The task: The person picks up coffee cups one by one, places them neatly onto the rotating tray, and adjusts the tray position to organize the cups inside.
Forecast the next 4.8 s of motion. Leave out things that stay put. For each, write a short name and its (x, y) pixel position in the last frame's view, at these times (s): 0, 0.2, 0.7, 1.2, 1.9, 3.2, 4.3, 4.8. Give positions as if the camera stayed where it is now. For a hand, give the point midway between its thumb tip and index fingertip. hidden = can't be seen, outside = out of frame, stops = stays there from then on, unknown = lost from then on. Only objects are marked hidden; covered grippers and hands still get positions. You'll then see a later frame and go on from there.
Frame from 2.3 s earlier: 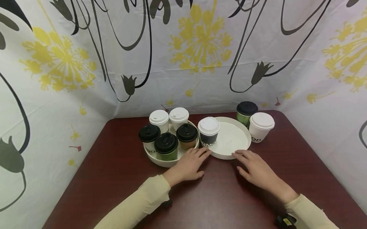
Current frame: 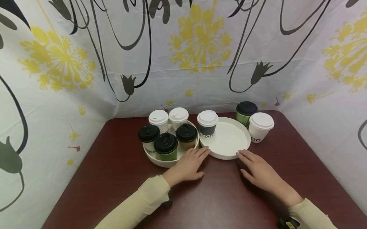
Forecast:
right hand: (243, 162) (240, 163) (237, 166) (243, 153) (260, 122) (260, 120) (262, 117) (262, 115)

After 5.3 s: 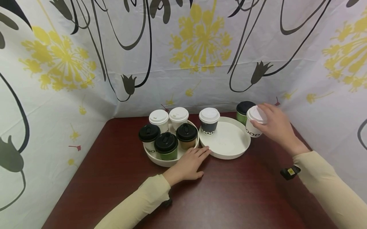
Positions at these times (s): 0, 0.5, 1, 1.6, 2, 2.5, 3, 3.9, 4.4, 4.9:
white cup with white lid: (256, 122) (246, 126) (239, 129) (234, 131) (233, 133) (231, 135) (229, 139) stops
right hand: (258, 114) (249, 119) (240, 122) (235, 126) (234, 127) (233, 129) (231, 133) (229, 136) stops

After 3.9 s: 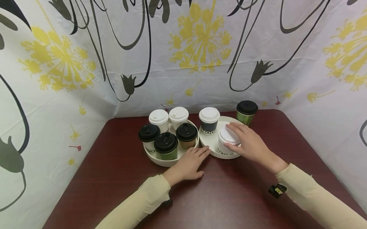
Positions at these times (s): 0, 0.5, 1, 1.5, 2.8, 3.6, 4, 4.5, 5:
dark gray cup with white lid: (209, 121) (209, 121) (209, 121) (209, 121) (209, 121) (212, 118) (214, 117) stops
white cup with white lid: (228, 140) (227, 140) (228, 140) (229, 140) (229, 140) (223, 139) (221, 138) stops
right hand: (229, 135) (228, 136) (228, 136) (234, 133) (253, 146) (250, 152) (248, 154) (252, 149) (252, 152)

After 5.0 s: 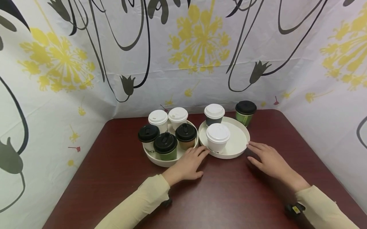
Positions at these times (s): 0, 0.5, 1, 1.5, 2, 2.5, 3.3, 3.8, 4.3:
dark gray cup with white lid: (214, 116) (217, 115) (220, 115) (221, 115) (222, 115) (225, 115) (228, 116) stops
white cup with white lid: (218, 138) (214, 136) (212, 135) (211, 134) (210, 133) (208, 132) (207, 129) stops
right hand: (251, 152) (248, 155) (245, 157) (245, 157) (247, 156) (244, 159) (242, 160) (247, 156) (245, 159)

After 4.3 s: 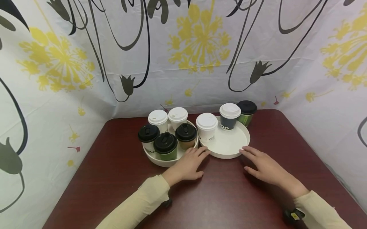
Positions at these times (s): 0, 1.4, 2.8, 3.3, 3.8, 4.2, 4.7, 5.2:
right hand: (245, 159) (236, 162) (248, 136) (254, 117) (257, 108) (257, 105) (253, 105) (252, 108)

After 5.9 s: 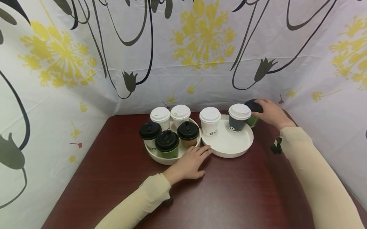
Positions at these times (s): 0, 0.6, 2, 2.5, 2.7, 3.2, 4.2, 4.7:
green cup with black lid: (253, 113) (255, 112) (263, 114) (264, 114) (265, 114) (266, 116) (267, 118) (262, 121)
right hand: (256, 107) (258, 108) (268, 107) (269, 107) (269, 108) (270, 109) (272, 113) (267, 117)

